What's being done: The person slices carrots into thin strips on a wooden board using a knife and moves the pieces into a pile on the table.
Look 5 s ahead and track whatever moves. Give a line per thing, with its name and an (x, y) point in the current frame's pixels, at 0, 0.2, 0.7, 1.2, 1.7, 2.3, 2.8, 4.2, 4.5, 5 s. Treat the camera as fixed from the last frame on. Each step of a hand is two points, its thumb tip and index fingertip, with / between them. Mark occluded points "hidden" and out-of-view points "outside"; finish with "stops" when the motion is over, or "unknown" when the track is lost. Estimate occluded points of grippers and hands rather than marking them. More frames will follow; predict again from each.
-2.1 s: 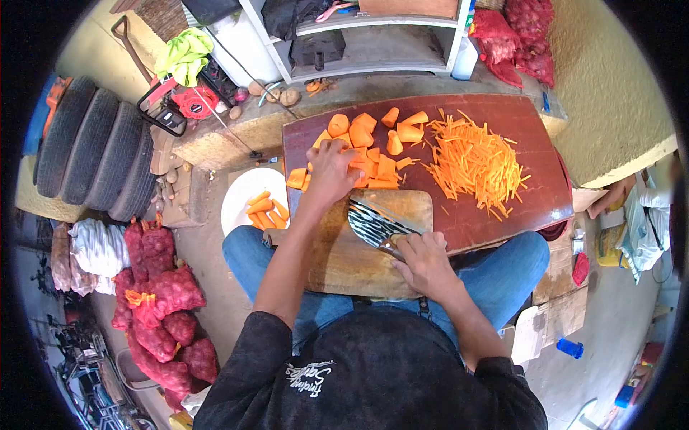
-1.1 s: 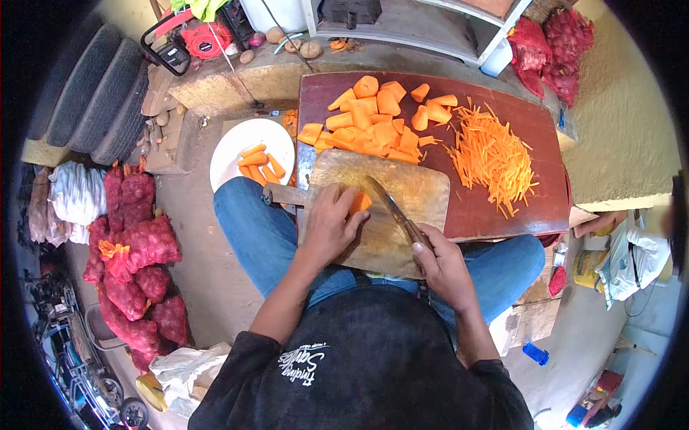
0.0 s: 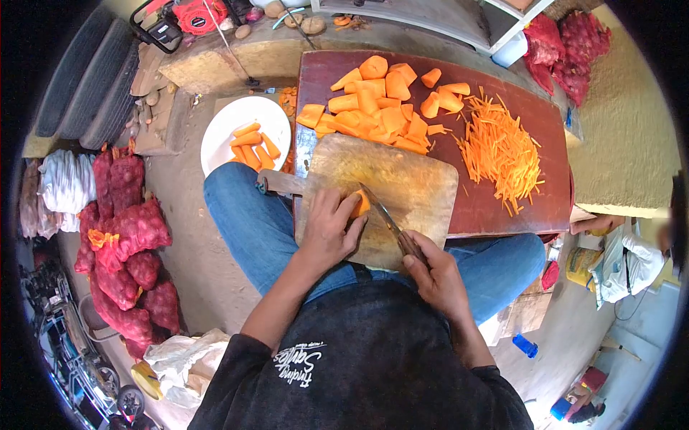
striped cleaver with wooden handle: (396, 230) (391, 231) (382, 222) (379, 217) (373, 216) (371, 219) (364, 211) (363, 217) (364, 218) (364, 225)
left hand: (360, 214)/(358, 195) (359, 217)/(360, 199) (353, 219)/(359, 204) (349, 215)/(356, 201) (345, 217)/(352, 204) (343, 215)/(349, 204) (338, 218)/(348, 203) (337, 216)/(342, 207) (337, 218)/(342, 211) (338, 219)/(339, 213)
right hand: (406, 258)/(408, 231) (401, 261)/(403, 231) (390, 253)/(390, 222) (389, 243)/(385, 212) (384, 247)/(380, 218) (383, 252)/(379, 223) (376, 240)/(372, 208) (375, 243)/(371, 213) (376, 248)/(372, 219) (375, 253)/(371, 225)

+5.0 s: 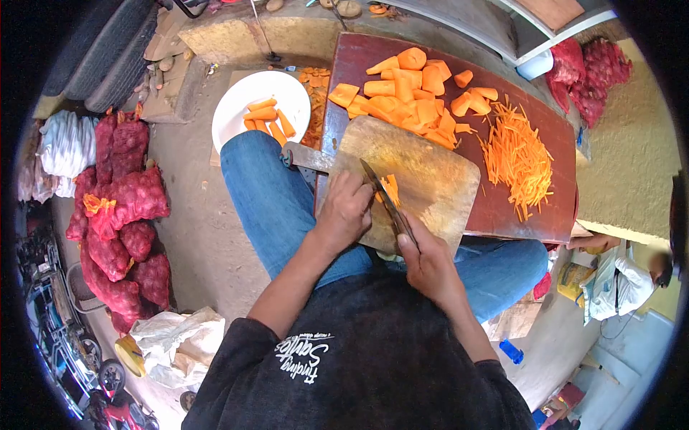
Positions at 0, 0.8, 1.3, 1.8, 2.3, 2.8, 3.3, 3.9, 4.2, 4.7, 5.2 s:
striped cleaver with wooden handle: (393, 211) (398, 209) (398, 211) (396, 209) (401, 208) (410, 219) (407, 232) (399, 233) (405, 230) (410, 234) (441, 219)
left hand: (363, 202)/(366, 196) (366, 198)/(366, 195) (364, 198)/(363, 196) (370, 194)/(363, 195) (370, 193)/(361, 195) (370, 181)/(362, 153) (403, 215)/(408, 166) (392, 188)/(399, 152) (369, 190)/(371, 149) (379, 171)/(380, 152) (371, 199)/(372, 169)
right hand: (402, 239)/(399, 212) (407, 234)/(406, 206) (406, 237)/(404, 207) (405, 236)/(404, 207) (407, 238)/(407, 207) (413, 259)/(422, 229) (404, 268)/(414, 244) (401, 269)/(409, 246) (407, 269)/(416, 247) (415, 275)/(422, 252) (462, 229)/(445, 223)

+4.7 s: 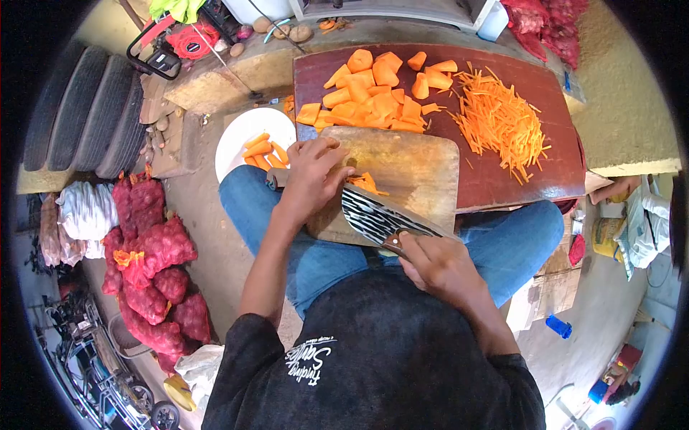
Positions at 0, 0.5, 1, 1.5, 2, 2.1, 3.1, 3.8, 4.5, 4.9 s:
striped cleaver with wooden handle: (388, 223) (422, 202) (378, 199) (488, 140) (520, 127) (515, 127) (512, 132) (501, 132) (500, 132) (429, 195)
bunch of thin carrot pieces: (364, 184) (366, 189) (357, 190) (470, 121) (496, 112) hidden hidden hidden hidden hidden
bunch of thin carrot pieces: hidden hidden hidden hidden hidden hidden hidden (376, 109) (379, 112) (386, 184)
left hand: (348, 172)/(344, 155) (350, 200)/(342, 172) (352, 198)/(349, 175) (455, 122)/(477, 109) (473, 121)/(487, 105) (480, 117)/(494, 96) (474, 151)/(489, 126) (386, 124)/(389, 95) (392, 123)/(385, 106) (386, 205)/(381, 188)
right hand: (405, 262)/(402, 238) (444, 206)/(429, 205) (402, 194)/(390, 203) (512, 142)/(494, 149) (528, 140)/(519, 135) (528, 141)/(518, 136) (527, 142)/(517, 139) (510, 144)/(505, 139) (508, 147)/(504, 140) (451, 220)/(443, 203)

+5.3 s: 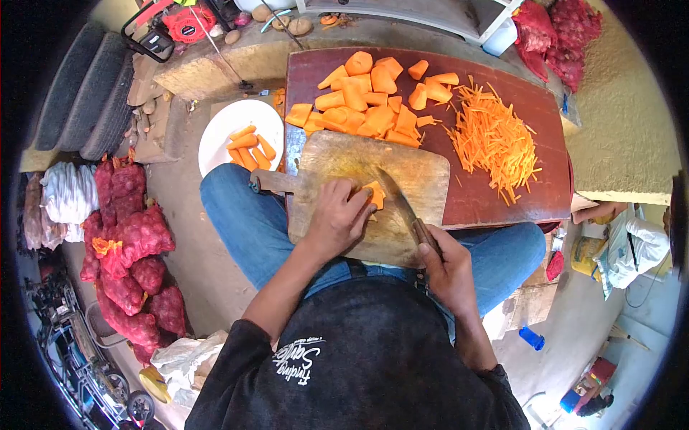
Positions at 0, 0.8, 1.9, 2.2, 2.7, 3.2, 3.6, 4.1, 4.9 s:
striped cleaver with wooden handle: (408, 213) (389, 205) (391, 217) (392, 218) (396, 220) (405, 214) (396, 219) (386, 211) (380, 205)
bunch of thin carrot pieces: (374, 195) (363, 197) (361, 207) (361, 208) (362, 202) (371, 193) (373, 194) (368, 186) (366, 187)
left hand: (371, 209)/(370, 192) (367, 212)/(365, 192) (350, 201)/(351, 190) (352, 200)/(355, 192) (361, 221)/(359, 198) (364, 207)/(368, 187) (362, 207)/(369, 191) (362, 206)/(368, 189) (358, 205)/(363, 188)
right hand: (421, 248)/(421, 229) (398, 227)/(397, 215) (405, 244)/(403, 228) (407, 248)/(405, 233) (408, 247)/(408, 230) (416, 244)/(416, 225) (409, 254)/(410, 227) (397, 244)/(398, 215) (390, 234)/(390, 207)

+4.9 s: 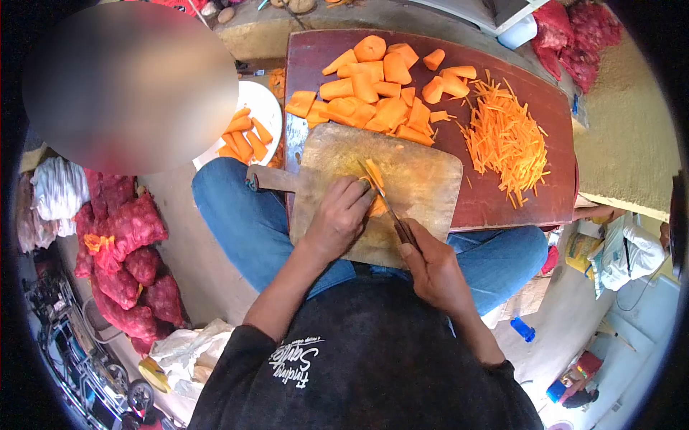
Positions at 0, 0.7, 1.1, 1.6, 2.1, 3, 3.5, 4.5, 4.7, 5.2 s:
striped cleaver with wooden handle: (392, 213) (393, 222) (394, 211) (408, 208) (394, 222) (389, 212) (388, 216) (380, 209) (384, 215) (383, 217)
left hand: (366, 207)/(372, 191) (363, 210)/(370, 192) (360, 209)/(369, 194) (367, 207)/(370, 194) (362, 211)/(371, 194) (358, 208)/(365, 194) (355, 209)/(362, 196) (357, 207)/(362, 198) (353, 211)/(357, 201) (351, 213)/(359, 199)
right hand: (401, 244)/(402, 215) (408, 258)/(408, 230) (407, 241)/(403, 215) (418, 241)/(415, 218) (405, 256)/(403, 230) (402, 244)/(397, 220) (399, 246)/(396, 220) (390, 237)/(388, 216) (396, 246)/(392, 227) (397, 245)/(393, 224)

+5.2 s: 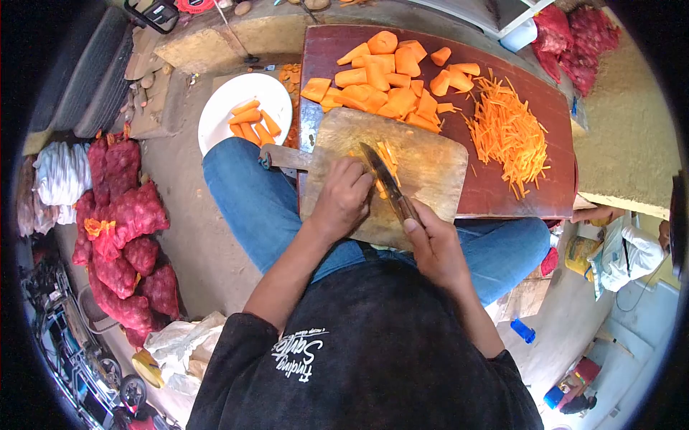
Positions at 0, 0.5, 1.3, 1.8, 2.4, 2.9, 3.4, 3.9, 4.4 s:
striped cleaver with wooden handle: (395, 193) (395, 198) (395, 200) (373, 207) (526, 156) (502, 155) (493, 154) (493, 154) (473, 183)
bunch of thin carrot pieces: (386, 169) (387, 169) (386, 169) (386, 169) (508, 150) hidden hidden hidden hidden
flat carrot slice: hidden hidden hidden hidden (430, 106) (430, 106) (436, 102) (435, 96) (394, 149)
left hand: (362, 193)/(370, 178) (365, 190)/(366, 185) (355, 170)/(355, 161) (323, 154)/(324, 144) (352, 161)/(352, 155) (426, 139)/(431, 121) (438, 116)/(434, 98) (436, 101)/(439, 82) (388, 166)/(382, 159)
right hand: (408, 221)/(404, 201) (406, 222)/(403, 201) (407, 226)/(405, 205) (391, 234)/(383, 217) (528, 168)/(528, 158) (518, 168)/(500, 159) (506, 164)/(490, 159) (502, 164)/(490, 159) (490, 201)/(472, 192)

